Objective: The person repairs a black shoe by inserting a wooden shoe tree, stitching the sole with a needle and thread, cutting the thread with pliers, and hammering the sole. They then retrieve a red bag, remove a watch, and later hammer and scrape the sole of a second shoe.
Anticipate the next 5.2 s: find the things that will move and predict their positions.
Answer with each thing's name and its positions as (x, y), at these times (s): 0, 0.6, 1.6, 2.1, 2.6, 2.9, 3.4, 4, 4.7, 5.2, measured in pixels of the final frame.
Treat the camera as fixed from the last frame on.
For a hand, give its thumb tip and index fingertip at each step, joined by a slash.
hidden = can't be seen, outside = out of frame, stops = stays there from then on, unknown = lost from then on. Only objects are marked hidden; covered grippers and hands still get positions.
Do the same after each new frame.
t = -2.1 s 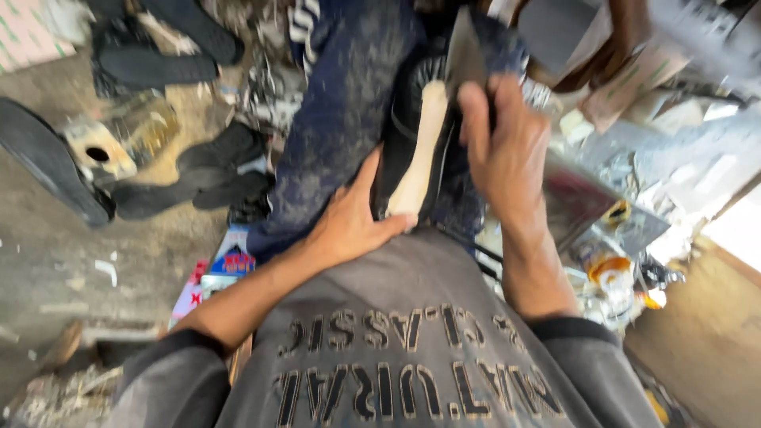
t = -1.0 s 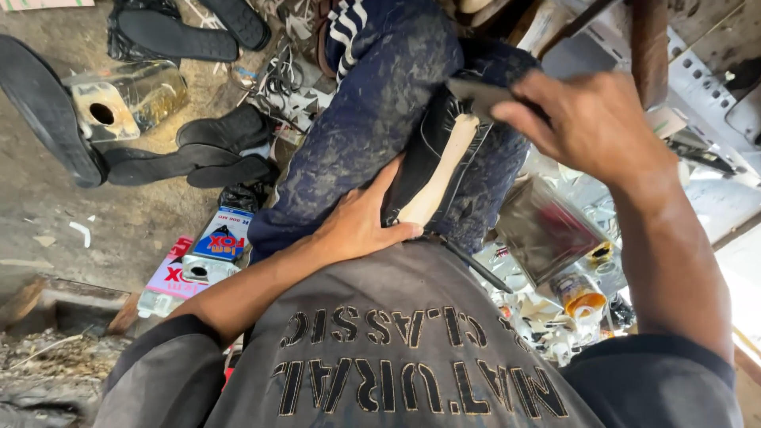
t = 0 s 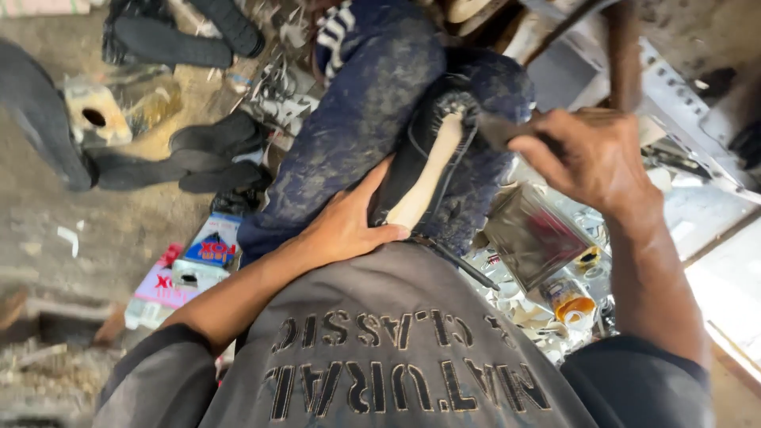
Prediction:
black leather shoe on wooden last: (428, 158) (452, 172) (401, 165) (399, 148) (401, 161) (406, 158) (408, 142) (405, 146) (402, 144) (398, 147)
flat steel knife: (504, 131) (693, 61) (706, 131) stops
cobbler's hammer with wooden handle: (622, 42) (622, 42) (637, 247) (547, 194) (600, 207) (618, 215) (647, 292) (627, 275) (579, 273) (564, 241)
left hand: (403, 235)/(395, 154) (434, 206)/(450, 131) (436, 186)/(435, 125) (437, 177)/(434, 113) (480, 189)/(466, 149) (498, 183)/(482, 165) (446, 170)/(462, 104) (450, 168)/(464, 104) (453, 167)/(455, 104) (452, 174)/(454, 104)
right hand: (516, 148)/(527, 141) (687, 92)/(722, 60) (607, 253)/(575, 230) (515, 203)/(512, 206) (575, 200)/(544, 208) (591, 206)/(577, 202) (686, 319)/(654, 300) (587, 259)/(579, 247) (543, 230)/(515, 230) (553, 215)/(536, 201)

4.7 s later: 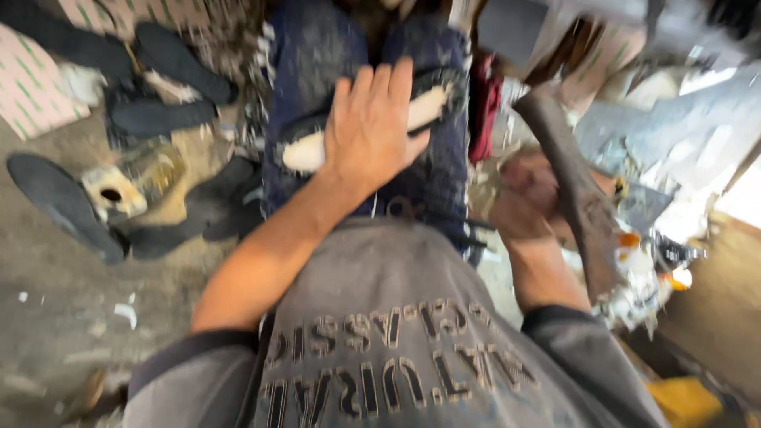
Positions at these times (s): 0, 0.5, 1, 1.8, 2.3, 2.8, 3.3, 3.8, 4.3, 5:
black leather shoe on wooden last: (366, 125) (364, 129) (364, 133) (361, 122) (369, 116) (370, 117) (370, 107) (364, 114) (361, 119) (378, 175)
cobbler's hammer with wooden handle: (571, 190) (551, 166) (517, 135) (519, 124) (576, 121) (579, 129) (576, 129) (589, 139) (517, 141) outside
left hand: (424, 133)/(402, 69) (425, 139)/(401, 70) (423, 137)/(403, 63) (425, 124)/(401, 55) (457, 107)/(456, 93) (463, 113)/(456, 65) (413, 69)/(415, 73) (398, 78)/(386, 8) (402, 77)/outside (392, 190)/(445, 150)
right hand: (522, 159)/(498, 170) (533, 145)/(512, 137) (496, 129)/(501, 138) (497, 122)/(491, 156) (544, 122)/(536, 130) (545, 129)/(537, 135) (542, 131)/(530, 137) (550, 126)/(538, 123) (502, 130)/(507, 133) outside

